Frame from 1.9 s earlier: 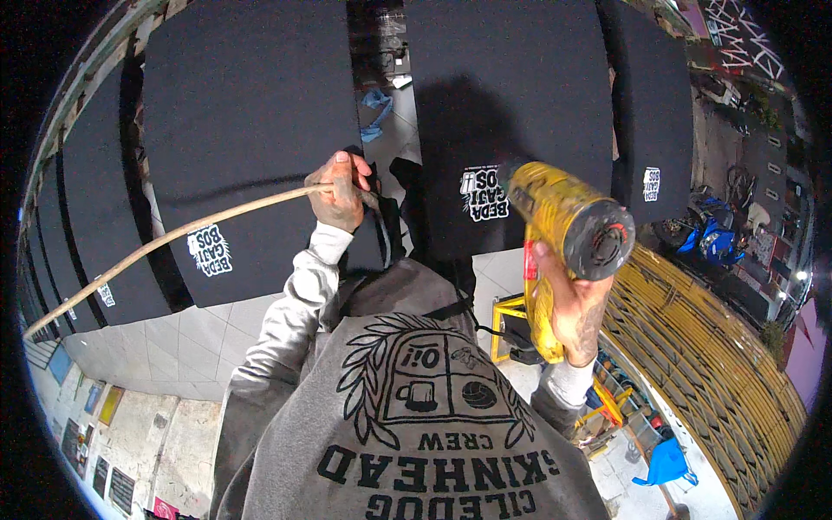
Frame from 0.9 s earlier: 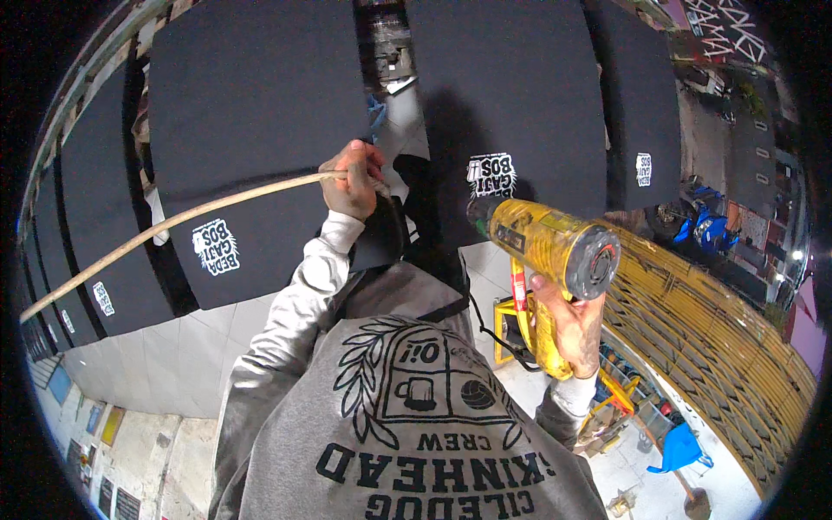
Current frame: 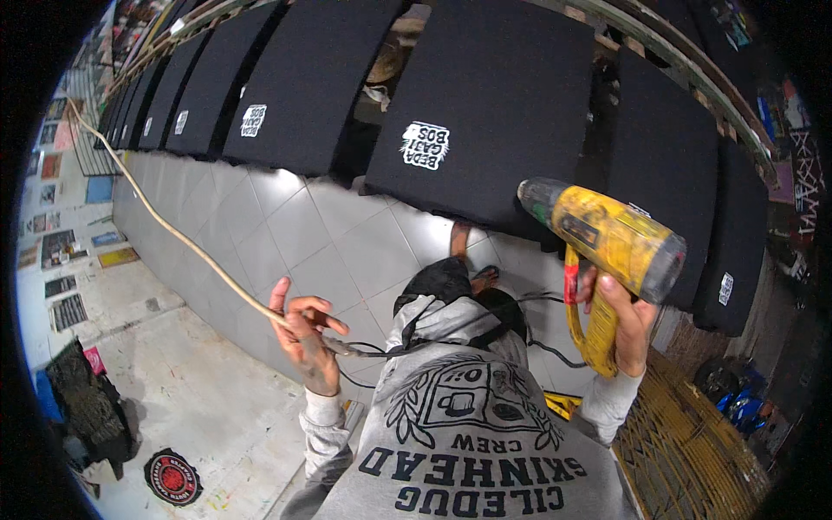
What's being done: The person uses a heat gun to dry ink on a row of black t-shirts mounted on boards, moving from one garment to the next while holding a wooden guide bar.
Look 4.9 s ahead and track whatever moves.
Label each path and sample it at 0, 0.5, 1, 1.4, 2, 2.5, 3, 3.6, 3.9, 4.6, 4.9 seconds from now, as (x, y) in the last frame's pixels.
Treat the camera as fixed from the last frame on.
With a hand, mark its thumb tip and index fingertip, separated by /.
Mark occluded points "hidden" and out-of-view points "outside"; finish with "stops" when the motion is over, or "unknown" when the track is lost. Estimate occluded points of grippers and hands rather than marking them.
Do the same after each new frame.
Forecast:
yellow heat gun: (605, 247) (478, 170) (431, 136) (420, 124) (403, 128) (399, 120) (398, 107) (434, 117) (443, 129) (443, 150) (452, 158)
long beige power cord: (195, 247) (154, 200) (165, 130) (183, 106) (190, 111) (179, 131) (185, 125) (197, 112) stops
left hand: (290, 308)/(277, 275) (212, 235)/(213, 234) (213, 166)/(213, 164) (211, 150)/(218, 154) (214, 150)/(223, 154) stops
right hand: (608, 274)/(605, 257) (461, 194)/(512, 143) (411, 149)/(433, 142) (393, 138)/(435, 118) (379, 141)/(405, 137) (375, 131)/(401, 129) (377, 116)/(397, 115) (408, 129)/(437, 123) (421, 137)/(449, 132) (419, 160)/(451, 156) (427, 167)/(462, 164)

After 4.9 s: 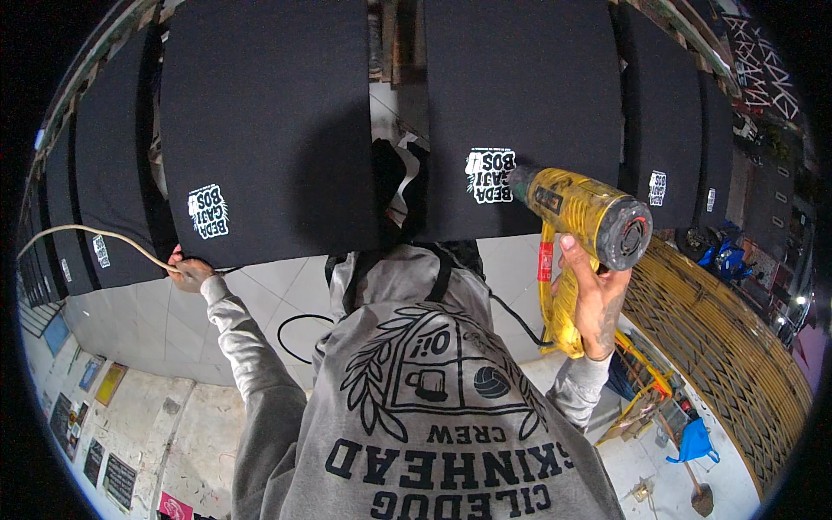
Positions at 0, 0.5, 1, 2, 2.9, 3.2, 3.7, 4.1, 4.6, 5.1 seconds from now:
yellow heat gun: (578, 224) (575, 238) (565, 250) (543, 241) (544, 196) (565, 192) (577, 204) (567, 239) (559, 258) (547, 232)
right hand: (563, 244)/(582, 223) (557, 264)/(576, 243) (546, 275)/(563, 255) (519, 267)/(536, 252) (520, 220)/(534, 209) (540, 217)/(553, 197) (561, 227)/(582, 202) (557, 265)/(580, 239) (552, 281)/(572, 258) (541, 255)/(556, 224)

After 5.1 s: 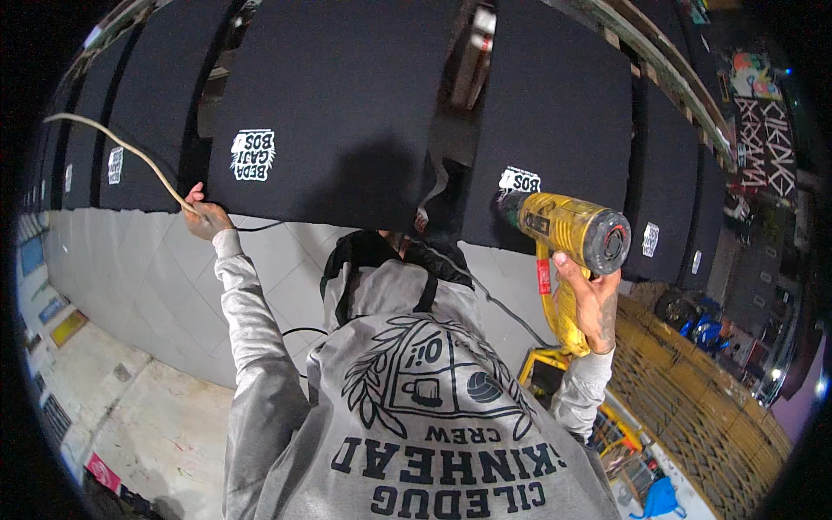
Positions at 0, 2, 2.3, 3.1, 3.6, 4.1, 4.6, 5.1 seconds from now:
yellow heat gun: (567, 237) (251, 163) (250, 162) (248, 117) (251, 134) (232, 130) (231, 156) (220, 149)
long beige power cord: (133, 149) (188, 315) (190, 335) (184, 359) (180, 355) (178, 359) (180, 361) (183, 355)
left hand: (193, 200)/(199, 192) (251, 346)/(260, 340) (256, 361)/(269, 360) (247, 372)/(256, 364) (234, 370)/(239, 360) (223, 370)/(227, 359) (211, 376)/(213, 361) (201, 370)/(215, 359)
right hand: (562, 254)/(574, 233) (258, 199)/(251, 121) (258, 196)/(246, 119) (249, 146)/(262, 108) (248, 156)/(255, 103) (234, 173)/(239, 112) (234, 190)/(237, 124) (223, 177)/(223, 129)

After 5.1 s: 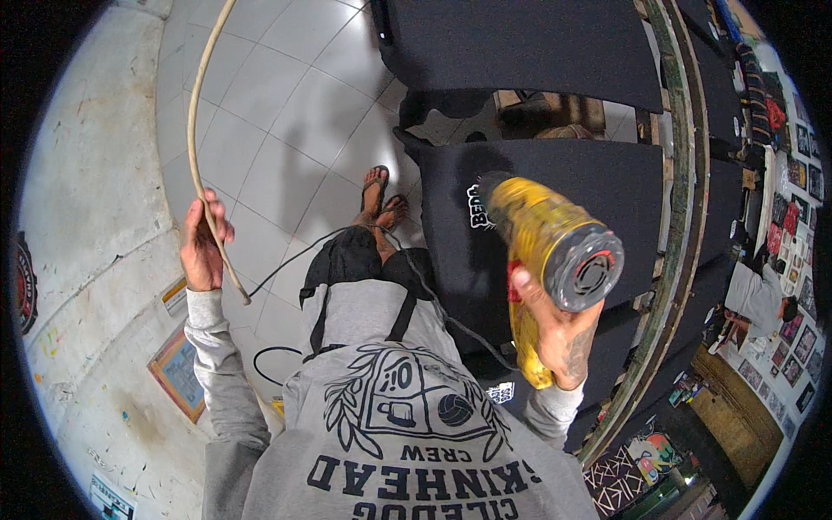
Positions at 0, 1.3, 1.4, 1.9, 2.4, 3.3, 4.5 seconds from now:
yellow heat gun: (543, 247) (568, 230) (562, 233) (570, 233) (581, 228) (561, 286) (559, 232)
long beige power cord: (192, 156) (434, 78) (427, 77) (423, 79) (434, 77) (243, 50) hidden
left hand: (190, 200)/(213, 210) (430, 159)/(422, 149) (428, 161)/(422, 150) (429, 167)/(420, 153) (425, 161)/(420, 150) (219, 65)/(263, 68) unknown
right hand: (522, 274)/(559, 234) (547, 257)/(570, 233) (548, 257)/(570, 231) (554, 256)/(576, 230) (563, 243)/(584, 221) (537, 305)/(560, 285) (557, 223)/(569, 238)

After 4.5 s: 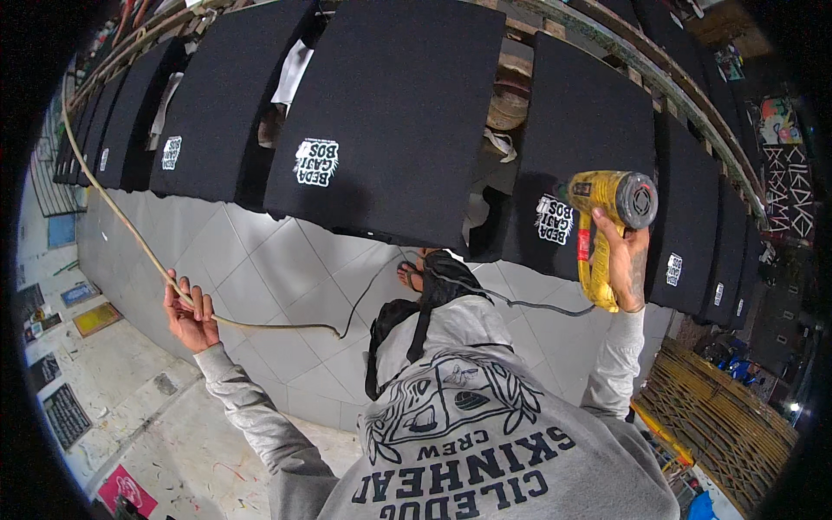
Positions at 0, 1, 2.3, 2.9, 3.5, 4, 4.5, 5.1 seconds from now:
yellow heat gun: (602, 211) (350, 141) (280, 158) (279, 143) (307, 138) (323, 158) (299, 171) (279, 173)
long beige power cord: (137, 234) (176, 86) (234, 84) (240, 79) (241, 80) (232, 80) (235, 76) (220, 69)
left hand: (163, 291)/(171, 270) (195, 145)/(203, 166) (235, 147)/(225, 164) stops
right hand: (598, 214)/(607, 199) (323, 165)/(364, 142) (249, 178)/(299, 152) (255, 156)/(283, 146) (280, 152)/(314, 146) (295, 170)/(333, 164) (273, 187)/(308, 177) (248, 188)/(311, 166)

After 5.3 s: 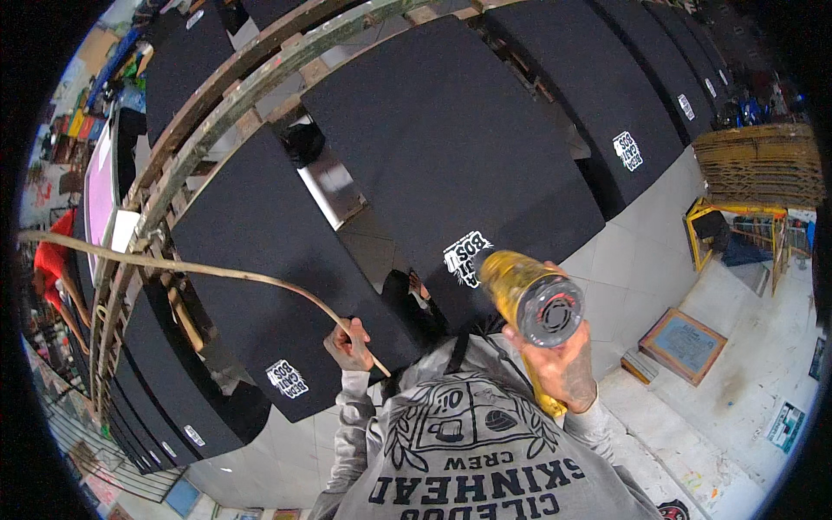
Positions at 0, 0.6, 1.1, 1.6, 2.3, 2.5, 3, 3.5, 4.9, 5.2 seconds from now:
yellow heat gun: (526, 292) (494, 320) (496, 328) (529, 316) (518, 324) (523, 320) (514, 325) (543, 292) (501, 272) (453, 367)
long beige power cord: (221, 272) (220, 269) (223, 276) (222, 274) (224, 277) (224, 277) (224, 274) (228, 274) (224, 251) (196, 362)
left hand: (354, 319)/(358, 335) (351, 320)/(355, 335) (343, 321)/(347, 335) (343, 321)/(346, 336) (344, 321)/(345, 338) (344, 321)/(345, 338) (347, 321)/(350, 335) (350, 320)/(354, 332) (359, 333)/(367, 353) (299, 416)/(313, 427)
right hand: (505, 335)/(548, 267) (495, 356)/(528, 285) (502, 368)/(529, 296) (515, 358)/(555, 289) (515, 363)/(548, 291) (515, 359)/(550, 288) (515, 360)/(546, 288) (520, 338)/(562, 268) (488, 313)/(508, 266) (456, 403)/(454, 349)

